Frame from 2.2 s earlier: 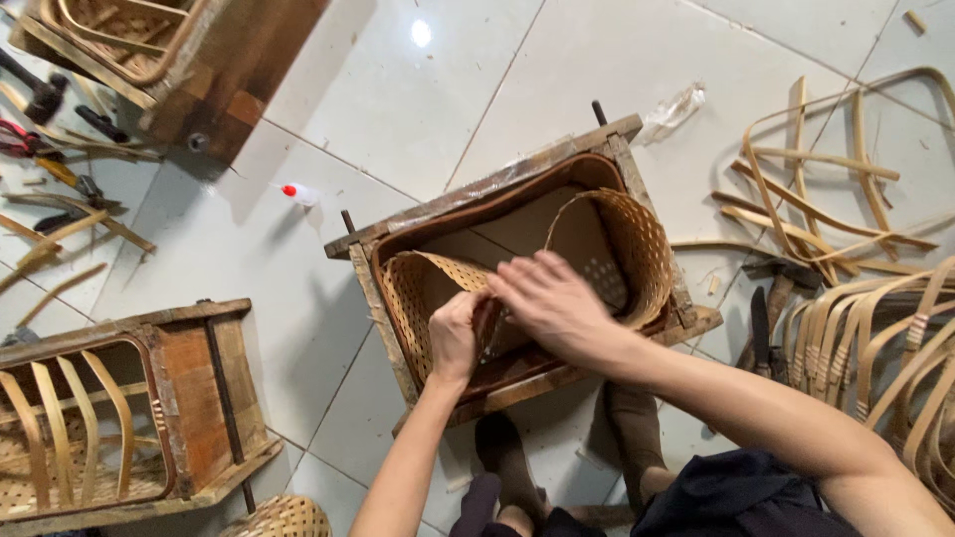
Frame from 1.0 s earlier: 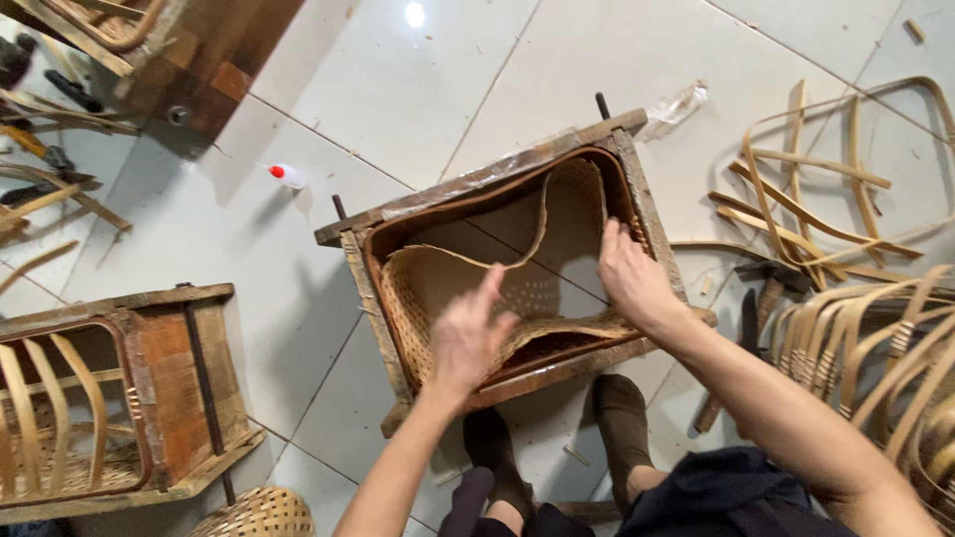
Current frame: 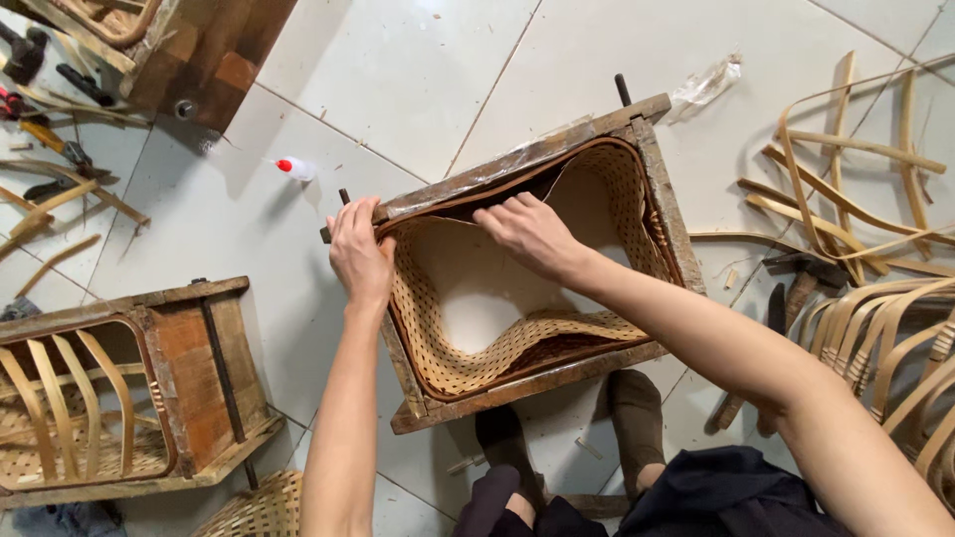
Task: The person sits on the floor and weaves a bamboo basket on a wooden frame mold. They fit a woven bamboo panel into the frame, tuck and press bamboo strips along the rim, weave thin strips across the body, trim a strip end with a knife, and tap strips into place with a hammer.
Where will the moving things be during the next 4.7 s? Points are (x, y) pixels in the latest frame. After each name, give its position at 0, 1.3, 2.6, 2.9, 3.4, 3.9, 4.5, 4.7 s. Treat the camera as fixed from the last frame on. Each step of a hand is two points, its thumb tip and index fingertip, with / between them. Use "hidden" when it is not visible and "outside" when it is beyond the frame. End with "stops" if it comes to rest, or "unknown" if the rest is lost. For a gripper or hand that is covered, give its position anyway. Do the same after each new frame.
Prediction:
woven bamboo panel: (522, 272) (520, 285) (503, 282) (517, 288) (508, 297) (514, 286) stops
knife with wooden handle: (776, 324) (776, 324) (776, 324) (782, 347) (788, 369) (796, 197) (769, 104) (782, 127)
left hand: (388, 239)/(371, 197) (529, 235)/(500, 150) (529, 216)/(498, 158) (504, 203)/(504, 182) (489, 211)/(488, 197) (498, 203)/(494, 195) stops
right hand: (496, 223)/(482, 207) (604, 238)/(589, 197) (496, 262)/(485, 255) (693, 208)/(684, 185) (769, 333)/(787, 317) (665, 172)/(648, 148) (637, 136)/(637, 126) (645, 125)/(635, 116)

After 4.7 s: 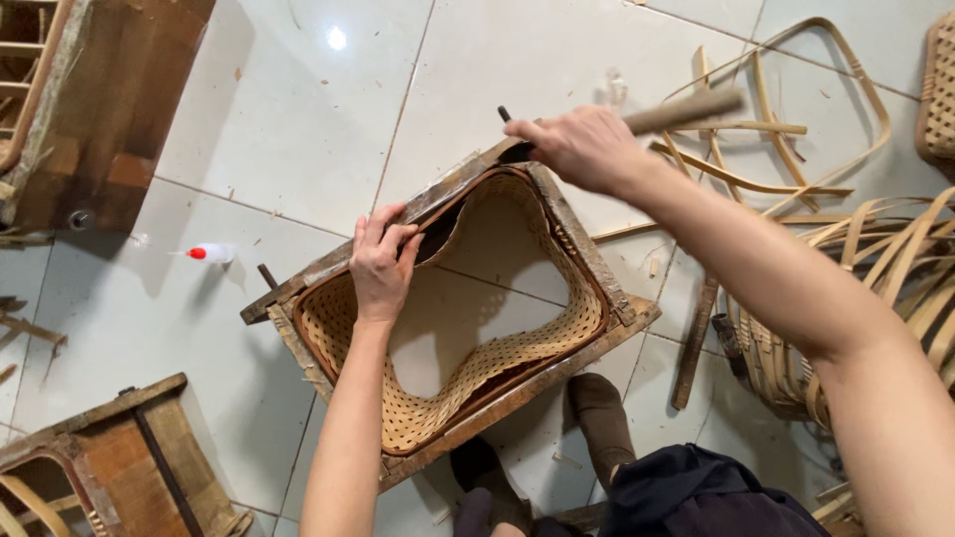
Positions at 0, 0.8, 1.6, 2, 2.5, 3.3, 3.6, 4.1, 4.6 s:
knife with wooden handle: (619, 128) (637, 150) (624, 310) (643, 289) (648, 284) (663, 359) (688, 339) (684, 315) (597, 282)
left hand: (418, 233)/(410, 229) (419, 230)/(413, 227) (591, 275)/(560, 225) (590, 283)/(563, 227) (588, 287)/(565, 230) (594, 313)/(577, 254) (593, 317)/(575, 255) (520, 272)/(513, 232) (539, 378)/(534, 345)
right hand: (529, 142)/(519, 135) (559, 165)/(547, 150) (586, 242)/(591, 220) (593, 234)/(585, 215) (596, 238)/(588, 218) (610, 286)/(608, 258) (615, 280)/(610, 257) (640, 266)/(643, 238) (645, 263)/(647, 236)

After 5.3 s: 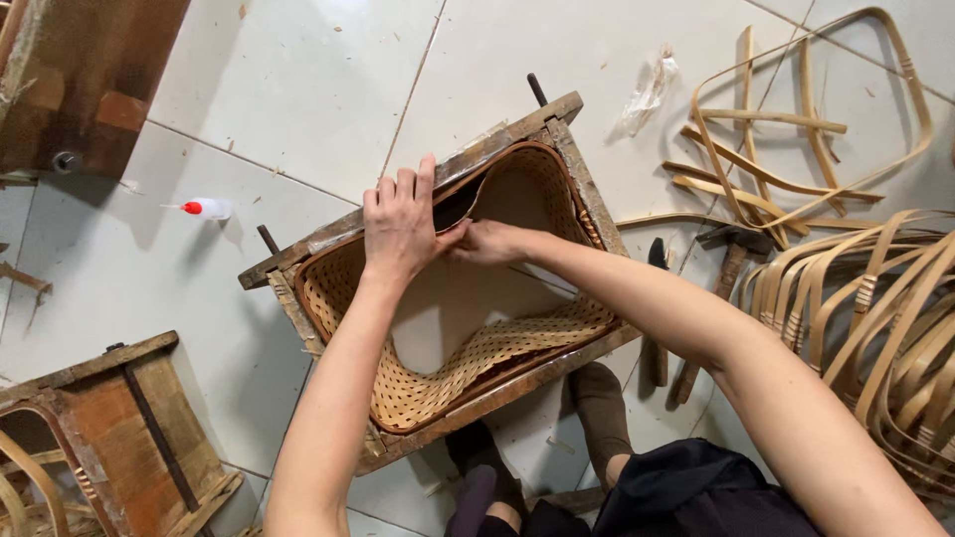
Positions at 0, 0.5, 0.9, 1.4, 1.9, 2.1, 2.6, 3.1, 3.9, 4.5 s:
left hand: (465, 225)/(423, 156) (461, 208)/(427, 162) (462, 209)/(431, 168) (503, 351)/(497, 294) (489, 353)/(508, 329) (508, 355)/(516, 326) (459, 212)/(423, 167) (452, 207)/(421, 175) (417, 183)/(415, 174) (413, 188)/(415, 183)
right hand: (442, 258)/(441, 252) (444, 442)/(406, 386) (445, 422)/(409, 381) (533, 313)/(529, 275) (614, 325)/(611, 306) (611, 331)/(622, 317) (429, 250)/(410, 243) (453, 204)/(442, 183) (445, 199)/(443, 182) (401, 230)/(403, 214)

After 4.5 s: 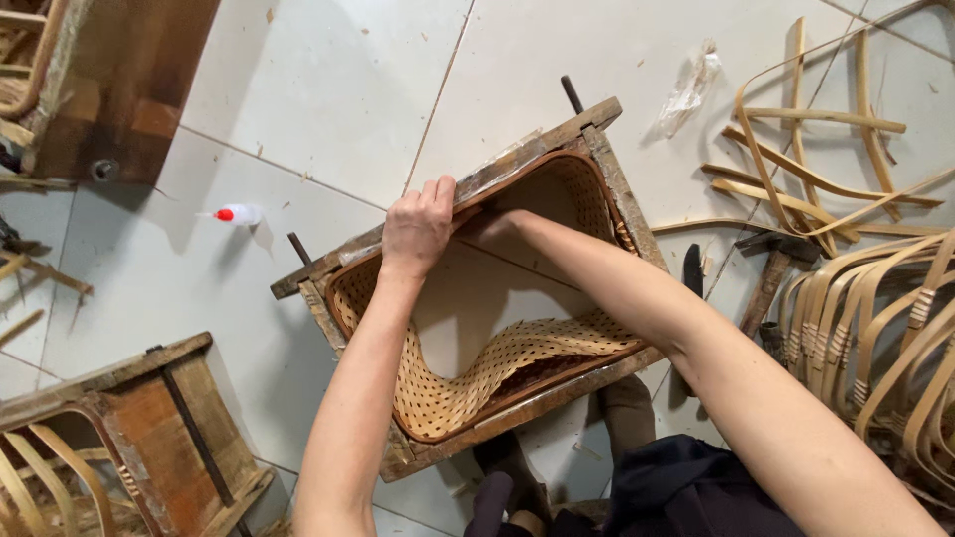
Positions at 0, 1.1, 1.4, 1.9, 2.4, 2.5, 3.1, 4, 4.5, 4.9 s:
bamboo strip hoop: (851, 122) (851, 122) (851, 122) (848, 73) (533, 247) (522, 260) (497, 269) (498, 276) stops
left hand: (441, 190)/(443, 185) (540, 419)/(540, 374) (536, 424)/(530, 378) (535, 350)/(525, 305) (562, 342)/(586, 318) (568, 336)/(584, 317) (543, 348)/(553, 333) (450, 256)/(433, 237) (446, 247)/(450, 243) (445, 234)/(450, 242)
right hand: (428, 233)/(429, 216) (517, 372)/(507, 357) (630, 223)/(628, 197) (824, 179)/(828, 179) (712, 164)/(697, 103) (615, 164)/(602, 132) (501, 178)/(510, 157) (589, 193)/(573, 177) (593, 246)/(578, 207) (575, 273)/(557, 250)

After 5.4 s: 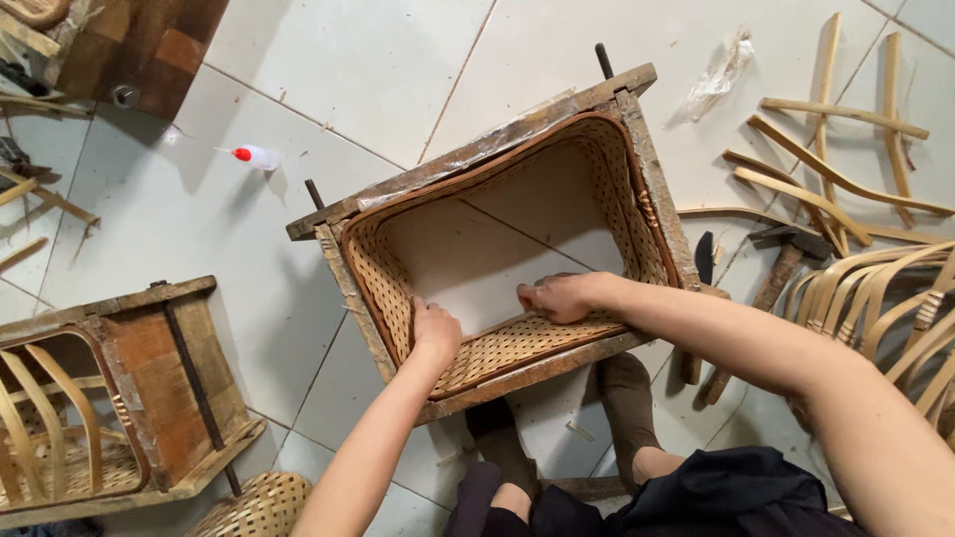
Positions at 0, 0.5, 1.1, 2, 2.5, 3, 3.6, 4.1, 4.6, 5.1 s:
wooden frame mold: (504, 251) (504, 251) (504, 251) (504, 251) (504, 251) (504, 251) (504, 251) (507, 273) (501, 266) (489, 272)
woven bamboo panel: (506, 257) (506, 257) (506, 257) (506, 257) (504, 257) (503, 257) (493, 272) (497, 274) (498, 271) (482, 275)
left hand: (449, 332)/(445, 324) (451, 325)/(449, 317) (453, 321)/(446, 313) (462, 349)/(482, 338) (460, 199)/(461, 180) (493, 278)/(492, 257) (513, 377)/(512, 362) (512, 371)/(509, 359) (528, 378)/(525, 362) (516, 398)/(511, 367)
right hand: (545, 319)/(527, 308) (531, 282)/(509, 269) (522, 274)/(518, 267) (539, 317)/(530, 315) (507, 197)/(498, 182) (534, 272)/(514, 259) (547, 372)/(539, 361) (656, 304)/(663, 261) (672, 316)/(683, 296) (657, 319)/(668, 283)

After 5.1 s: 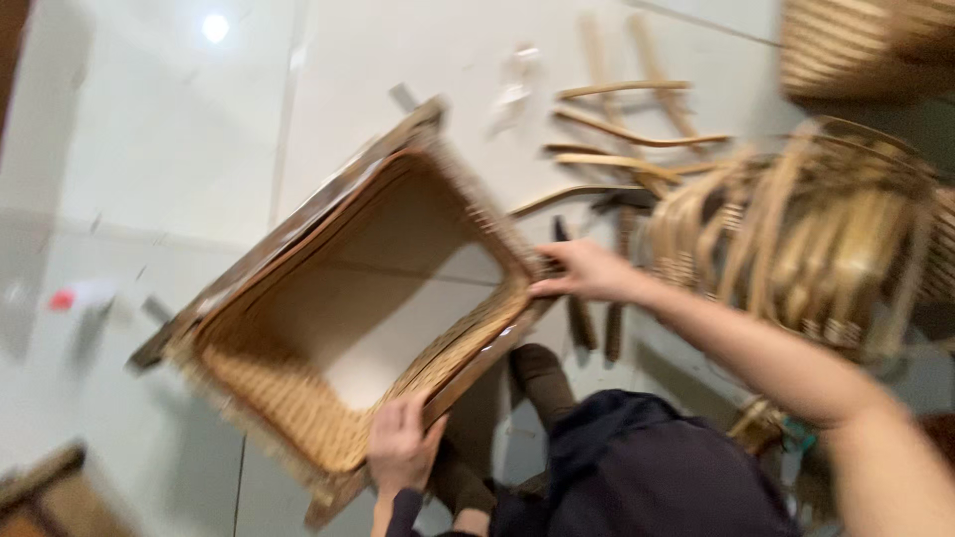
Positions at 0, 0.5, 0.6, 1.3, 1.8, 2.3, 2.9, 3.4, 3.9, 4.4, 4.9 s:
wooden frame mold: (358, 310) (348, 307) (352, 310) (379, 319) (355, 293) stops
woven bamboo panel: (360, 315) (348, 313) (352, 317) (379, 325) (356, 297) stops
bamboo strip hoop: hidden (876, 269) (867, 267) (731, 191) (410, 245) (387, 234) (376, 245) (380, 259) (353, 258) (368, 273) (366, 268)
left hand: (442, 415)/(425, 389) (412, 411)/(394, 384) (410, 414)/(395, 389) (450, 378)/(437, 343) (334, 420)/(319, 403) (363, 414)/(353, 406) (397, 429)/(359, 412) (395, 436)/(363, 424) (397, 438)/(363, 432) (398, 441)/(361, 433) (397, 435)/(358, 427)
right hand: (532, 293)/(532, 259) (774, 333)/(782, 316) (783, 343)/(791, 330) (630, 331)/(619, 321) (438, 370)/(381, 377) (422, 357)/(380, 384) (413, 384)/(389, 389) (424, 221)/(406, 210) (418, 121)/(430, 121) (458, 160)/(464, 147) (538, 282)/(509, 259)

